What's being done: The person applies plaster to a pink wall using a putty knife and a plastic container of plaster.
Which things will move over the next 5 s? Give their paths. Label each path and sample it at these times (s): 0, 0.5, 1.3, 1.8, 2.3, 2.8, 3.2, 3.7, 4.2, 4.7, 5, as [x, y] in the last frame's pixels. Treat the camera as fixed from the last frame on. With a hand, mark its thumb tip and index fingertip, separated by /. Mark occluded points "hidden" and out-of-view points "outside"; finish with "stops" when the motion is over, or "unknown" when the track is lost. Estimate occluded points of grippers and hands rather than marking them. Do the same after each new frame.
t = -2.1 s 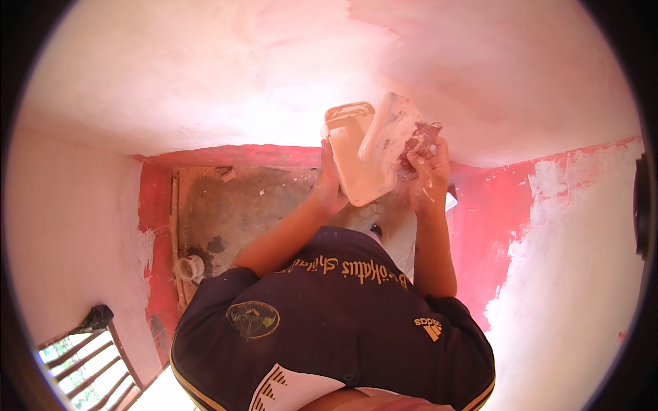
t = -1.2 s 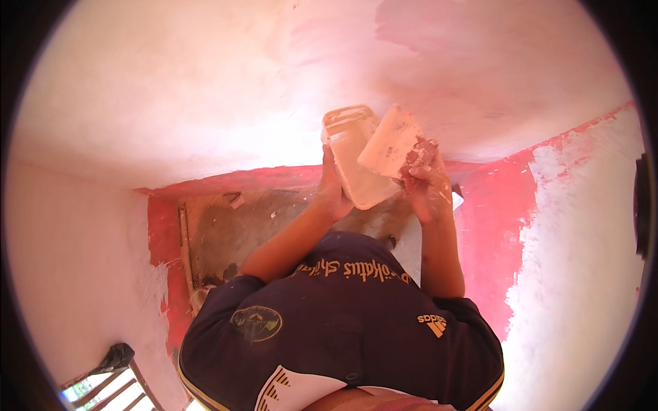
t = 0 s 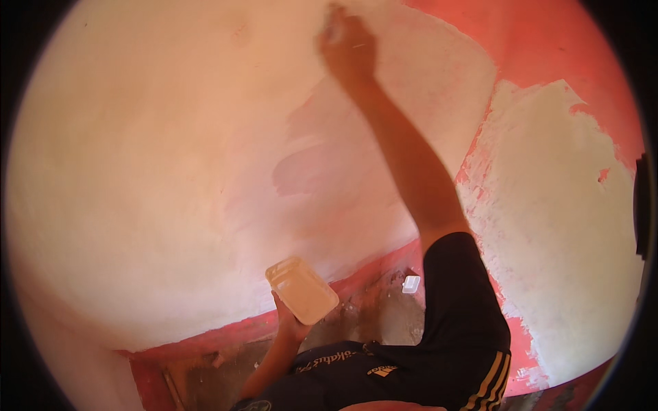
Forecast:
rectangular plastic plaster container: [302, 291] [284, 311] [275, 325] [282, 335] [300, 318] [355, 278] [405, 255] [445, 230] [425, 236] [318, 282] [288, 281]
wide putty knife with red handle: [331, 21] [459, 34] [262, 50] [358, 68] [487, 77] [420, 69] [466, 84] [503, 108] [427, 104] [401, 111] [310, 145]
left hand: [294, 287]/[305, 276] [276, 314]/[283, 294] [245, 327]/[268, 309] [251, 338]/[273, 318] [271, 322]/[293, 304] [332, 283]/[349, 267] [407, 250]/[400, 241] [456, 231]/[434, 223] [428, 236]/[419, 230] [297, 280]/[315, 269] [267, 279]/[286, 271]
right hand: [338, 28]/[347, 10] [447, 32]/[451, 31] [273, 79]/[269, 48] [354, 89]/[360, 67] [478, 73]/[480, 72] [421, 83]/[426, 81] [469, 91]/[472, 86] [495, 109]/[495, 110] [427, 121]/[428, 114] [406, 121]/[409, 115] [325, 168]/[324, 158]

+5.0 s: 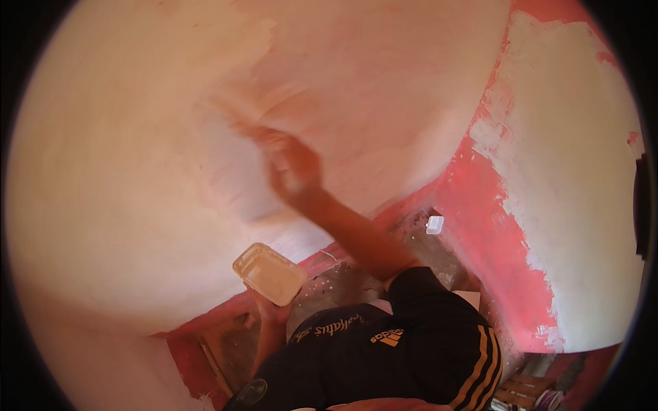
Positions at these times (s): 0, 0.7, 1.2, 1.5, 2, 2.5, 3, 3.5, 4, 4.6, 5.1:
rectangular plastic plaster container: [270, 274] [314, 247] [305, 237] [296, 267] [259, 281] [244, 297] [242, 297] [238, 288] [249, 291] [254, 283] [279, 268]
wide putty knife with red handle: [245, 123] [478, 58] [368, 56] [485, 62] [286, 109] [314, 103] [427, 114] [271, 176] [382, 127] [400, 148] [328, 187]
left hand: [247, 276]/[267, 263] [335, 253]/[313, 237] [289, 241]/[300, 228] [277, 270]/[290, 256] [253, 288]/[254, 273] [228, 301]/[239, 284] [222, 299]/[238, 284] [234, 290]/[233, 278] [229, 294]/[244, 280] [234, 289]/[248, 274] [260, 274]/[273, 261]
right hand: [273, 148]/[267, 137] [479, 57]/[482, 55] [381, 79]/[377, 56] [486, 50]/[481, 52] [304, 125]/[301, 110] [320, 131]/[320, 111] [427, 116]/[434, 107] [284, 193]/[279, 180] [379, 145]/[385, 134] [398, 155]/[409, 146] [337, 197]/[337, 188]

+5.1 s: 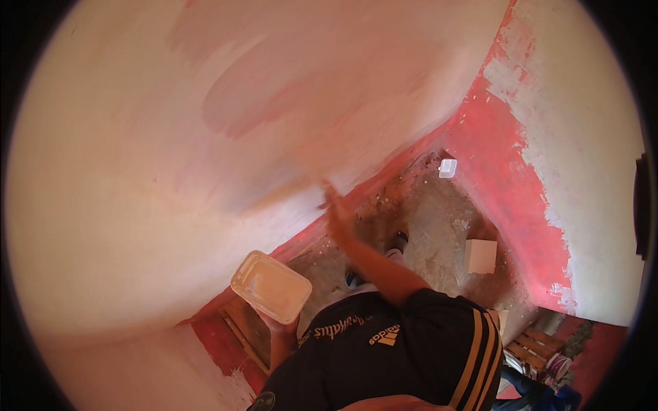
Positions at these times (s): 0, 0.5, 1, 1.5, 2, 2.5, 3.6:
rectangular plastic plaster container: [271, 287] [304, 262] [317, 267] [294, 301] [325, 280] [436, 171] [472, 125]
wide putty knife with red handle: [319, 173] [406, 80] [445, 78] [384, 205] [410, 205] [459, 152] [477, 117]
left hand: [249, 301]/[263, 278] [282, 269]/[297, 248] [295, 275]/[310, 254] [273, 309]/[287, 288] [306, 282]/[318, 262] [410, 172]/[430, 149] [453, 125]/[466, 109]
right hand: [333, 187]/[332, 171] [406, 98]/[411, 85] [444, 98]/[447, 89] [390, 218]/[389, 209] [429, 213]/[427, 196] [473, 153]/[464, 128] [487, 118]/[475, 101]

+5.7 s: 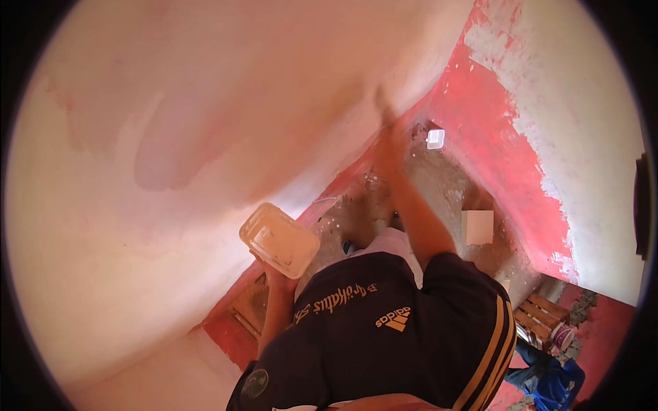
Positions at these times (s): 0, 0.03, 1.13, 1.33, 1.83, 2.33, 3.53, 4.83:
rectangular plastic plaster container: [280, 240] [277, 241] [329, 192] [350, 183] [349, 173] hidden [281, 216] [275, 251]
wide putty knife with red handle: [385, 106] [399, 90] [441, 75] [427, 63] [437, 35] [455, 40] [401, 46] [297, 251]
left hand: [252, 247]/[275, 224] [250, 248]/[274, 225] [301, 204]/[324, 180] [326, 192]/[341, 171] [320, 183]/[340, 164] unknown
right hand: [385, 108]/[383, 99] [399, 95]/[394, 90] [438, 81]/[437, 76] [425, 79]/[423, 75] [435, 55]/[436, 45] [445, 48]/[441, 46] [392, 63]/[397, 52] [312, 251]/[310, 221]

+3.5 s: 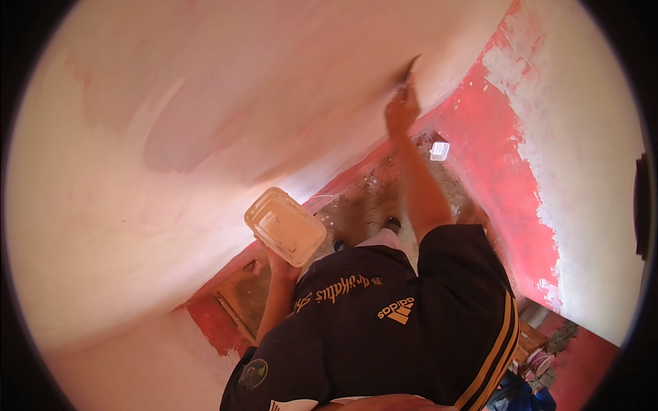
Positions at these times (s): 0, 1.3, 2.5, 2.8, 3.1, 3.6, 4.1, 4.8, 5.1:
rectangular plastic plaster container: [286, 227] [279, 258] [432, 182] [440, 179] [450, 165] [443, 157] [446, 148] [454, 144] [454, 156]
wide putty knife with red handle: [408, 76] [300, 260] [451, 184] [452, 178] [455, 157] [460, 143] [472, 127] [491, 122] [498, 96]
left hand: [256, 239]/[281, 219] [246, 258]/[277, 238] [406, 190]/[427, 165] [414, 183]/[435, 161] [421, 167]/[444, 147] [416, 159]/[438, 138] [421, 151]/[439, 133] [436, 145]/[448, 130] [461, 156]/[446, 141]
right hand: [398, 92]/[403, 81] [315, 261]/[314, 235] [461, 181]/[453, 158] [462, 174]/[454, 149] [466, 149]/[454, 128] [474, 138]/[463, 126] [484, 130]/[480, 117] [506, 128]/[499, 116] [505, 103]/[502, 93]

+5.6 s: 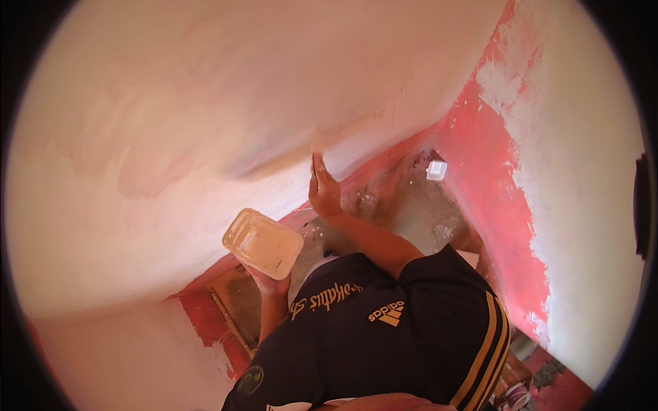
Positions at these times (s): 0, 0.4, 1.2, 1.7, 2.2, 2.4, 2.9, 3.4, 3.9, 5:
rectangular plastic plaster container: [263, 244] [229, 252] [207, 261] [208, 253] [205, 260] [202, 260] [216, 260] [222, 258] [219, 260] [209, 270]
wide putty knife with red handle: [317, 150] [388, 123] [297, 149] [368, 97] [363, 123] [300, 127] [379, 142] [343, 159] [292, 178] [301, 183]
left hand: [242, 252]/[256, 232] [212, 258]/[225, 242] [192, 267]/[206, 254] [198, 263]/[206, 253] [189, 264]/[205, 253] [187, 264]/[202, 253] [204, 267]/[216, 255] [207, 263]/[221, 254] [202, 266]/[217, 257] [193, 273]/[207, 264]
right hand: [323, 165]/[325, 148] [375, 133]/[380, 125] [297, 164]/[303, 152] [347, 119]/[355, 108] [356, 133]/[365, 124] [294, 151]/[301, 138] [375, 147]/[380, 138] [343, 170]/[346, 160] [301, 184]/[303, 174] [310, 201]/[319, 183]

